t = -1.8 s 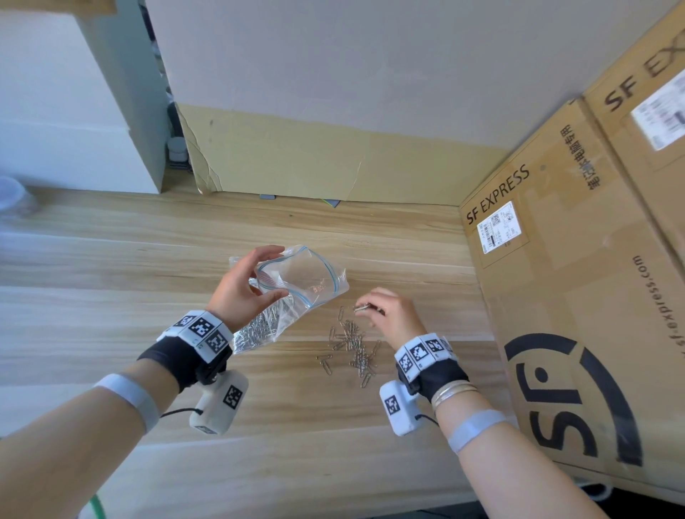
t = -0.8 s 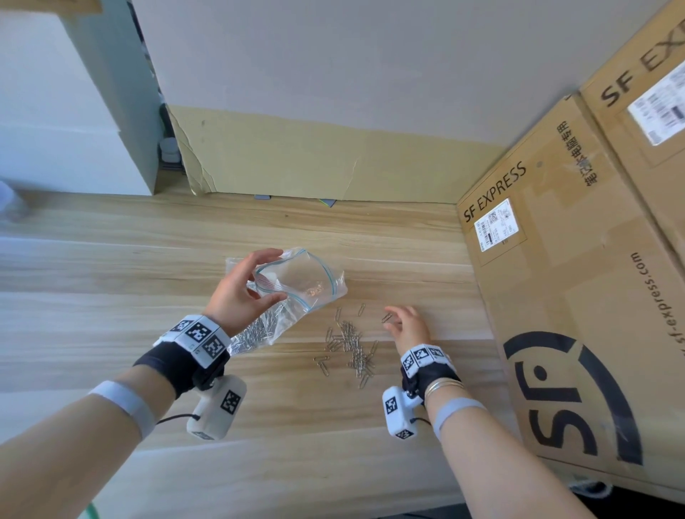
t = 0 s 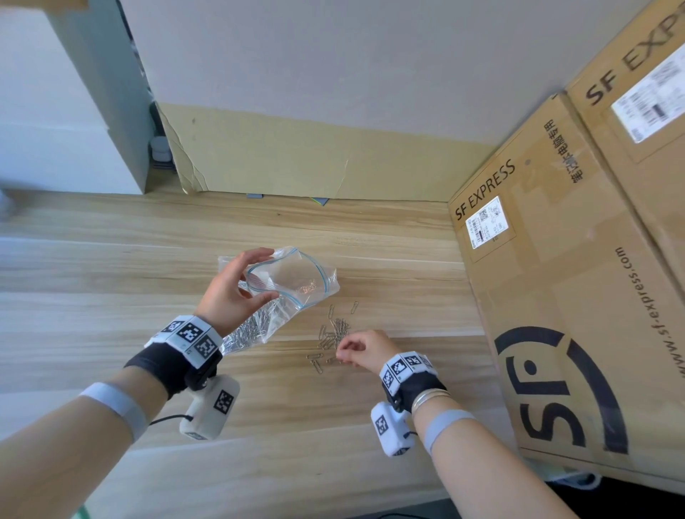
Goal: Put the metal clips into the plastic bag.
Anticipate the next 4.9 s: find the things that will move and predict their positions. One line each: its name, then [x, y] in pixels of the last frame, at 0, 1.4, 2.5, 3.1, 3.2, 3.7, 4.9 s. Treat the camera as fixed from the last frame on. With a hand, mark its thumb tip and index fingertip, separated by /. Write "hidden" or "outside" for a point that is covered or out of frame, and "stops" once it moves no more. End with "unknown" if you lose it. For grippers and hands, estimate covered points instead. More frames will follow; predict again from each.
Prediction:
right hand: [337, 356]/[337, 354] [348, 296]/[341, 298] [334, 342]/[339, 314] [340, 347]/[338, 342] [341, 343]/[338, 343] [337, 280]/[332, 281] [344, 356]/[328, 327]

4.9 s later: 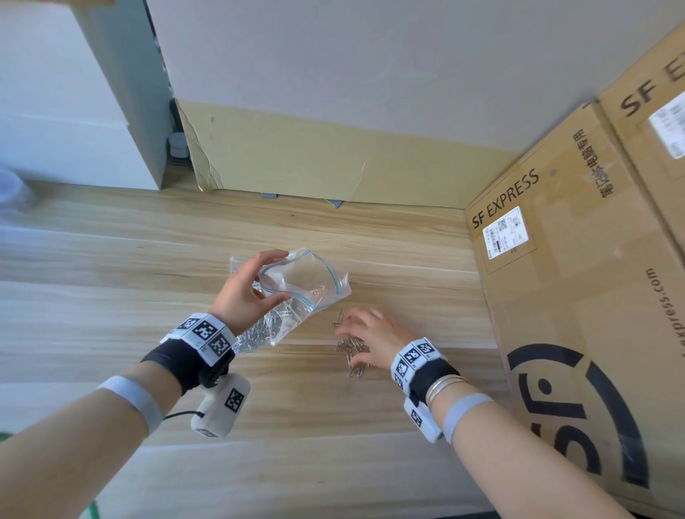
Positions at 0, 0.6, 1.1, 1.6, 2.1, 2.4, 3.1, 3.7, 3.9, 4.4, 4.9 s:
metal paper clips: [351, 349] [345, 349] [349, 339] [315, 281] [351, 346] [351, 346] [347, 348] [347, 352] [347, 352] [351, 358] [345, 351]
left hand: [290, 296]/[291, 256] [292, 297]/[290, 257] [290, 298]/[291, 257] [291, 300]/[290, 259] [286, 303]/[286, 261] [286, 299]/[289, 260] [280, 299]/[280, 262] [279, 296]/[282, 260] [276, 296]/[278, 259] [278, 297]/[281, 264] [279, 297]/[282, 265]
right hand: [352, 363]/[337, 332] [345, 356]/[338, 344] [347, 341]/[338, 343] [309, 283]/[301, 282] [349, 320]/[347, 313] [361, 322]/[362, 309] [357, 341]/[349, 341] [317, 288]/[314, 278] [361, 288]/[355, 280] [350, 367]/[343, 347] [346, 347]/[338, 346]

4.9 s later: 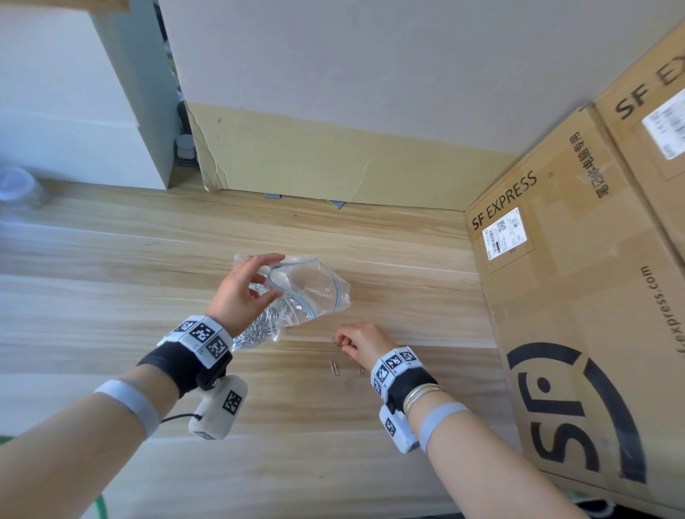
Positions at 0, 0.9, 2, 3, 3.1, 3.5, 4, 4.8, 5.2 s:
metal paper clips: [346, 347] [346, 352] [341, 355] [335, 359] [335, 359] [335, 359] [335, 359] [335, 354] [338, 352]
right hand: [347, 344]/[339, 343] [340, 274]/[334, 273] [344, 369]/[343, 348] [357, 345]/[351, 345] [358, 320]/[351, 321] [323, 283]/[318, 279] [345, 382]/[333, 343] [343, 351]/[336, 348] [344, 351]/[334, 355]

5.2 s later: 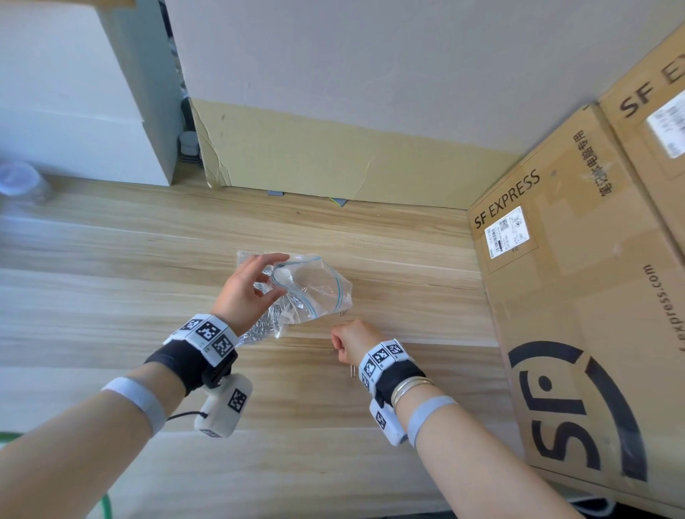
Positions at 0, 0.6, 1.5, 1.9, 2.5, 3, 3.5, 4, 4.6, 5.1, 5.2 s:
metal paper clips: [339, 349] [326, 288] [346, 343] [347, 346] [351, 360] [350, 362] [351, 364] [352, 368] stops
left hand: [284, 291]/[290, 260] [288, 289]/[296, 256] [283, 291]/[288, 258] [286, 291]/[290, 260] [285, 292]/[289, 260] [287, 291]/[292, 262] [285, 292]/[290, 262] [287, 291]/[297, 262] [292, 291]/[301, 262] stops
right hand: [346, 348]/[336, 352] [333, 293]/[324, 293] [349, 339]/[343, 319] [344, 348]/[341, 338] [365, 355]/[352, 346] [367, 353]/[361, 351] [345, 355]/[345, 356] [350, 314]/[346, 315] [353, 324]/[356, 323] [353, 367]/[352, 366] [357, 367]/[355, 366]

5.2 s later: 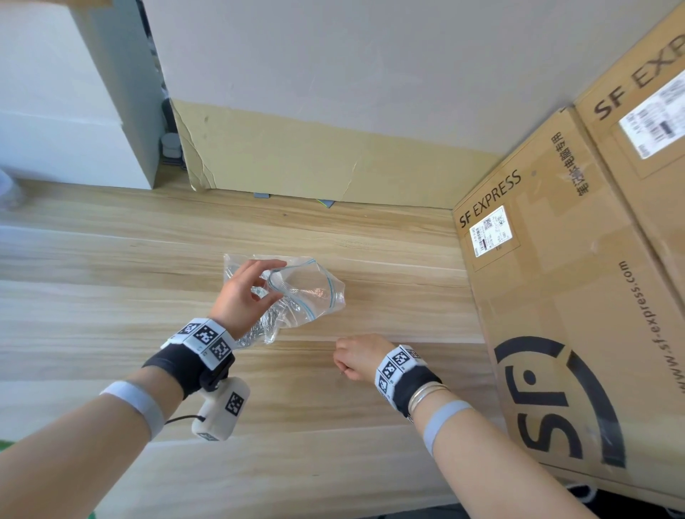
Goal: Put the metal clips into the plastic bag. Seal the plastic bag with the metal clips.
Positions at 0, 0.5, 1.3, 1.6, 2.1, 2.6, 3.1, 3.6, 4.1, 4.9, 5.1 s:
clear plastic zip bag: [292, 296] [281, 298] [280, 298] [312, 298] [321, 299] [316, 299] [311, 300] [317, 296] [316, 297] [329, 287] [340, 289]
metal paper clips: [341, 371] [301, 289] hidden hidden hidden hidden hidden hidden hidden hidden hidden
left hand: [283, 295]/[292, 267] [277, 294]/[286, 265] [265, 271]/[276, 253] [281, 261]/[285, 235] [311, 263]/[316, 248] [303, 260]/[298, 253] [303, 261]/[295, 258] [301, 258]/[296, 250] [300, 265]/[297, 262] [334, 257]/[335, 226] [367, 262]/[362, 245]
right hand: [347, 368]/[345, 367] [313, 286]/[313, 287] [306, 297]/[297, 260] [346, 283]/[319, 256] [316, 271]/[322, 261] [309, 273]/[313, 272] [301, 273]/[308, 281] [316, 267]/[317, 260] [310, 263]/[313, 264] [380, 263]/[381, 256] [380, 266]/[381, 260]

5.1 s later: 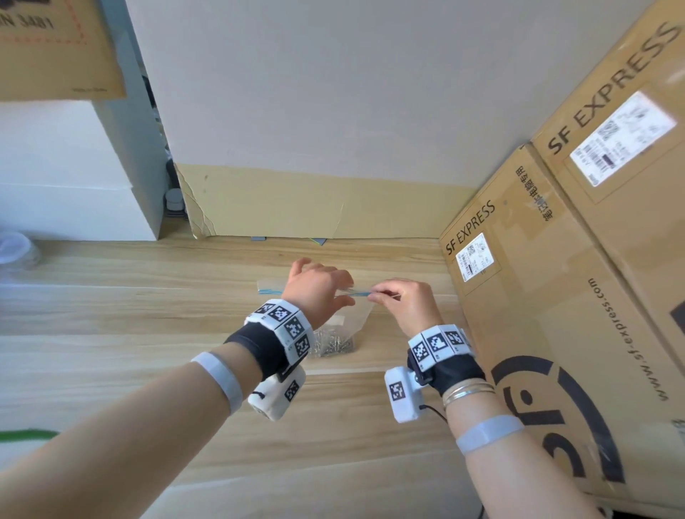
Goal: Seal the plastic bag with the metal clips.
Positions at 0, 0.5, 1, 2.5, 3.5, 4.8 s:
left hand: [356, 295]/[350, 279] [362, 293]/[355, 290] [362, 291]/[353, 288] [358, 291]/[351, 289] [348, 290]/[340, 288] [334, 293]/[325, 291]
right hand: [368, 298]/[369, 292] [365, 303]/[365, 297] [364, 303]/[364, 301] [362, 300]/[362, 301] [348, 296]/[348, 299] [335, 303]/[342, 305]

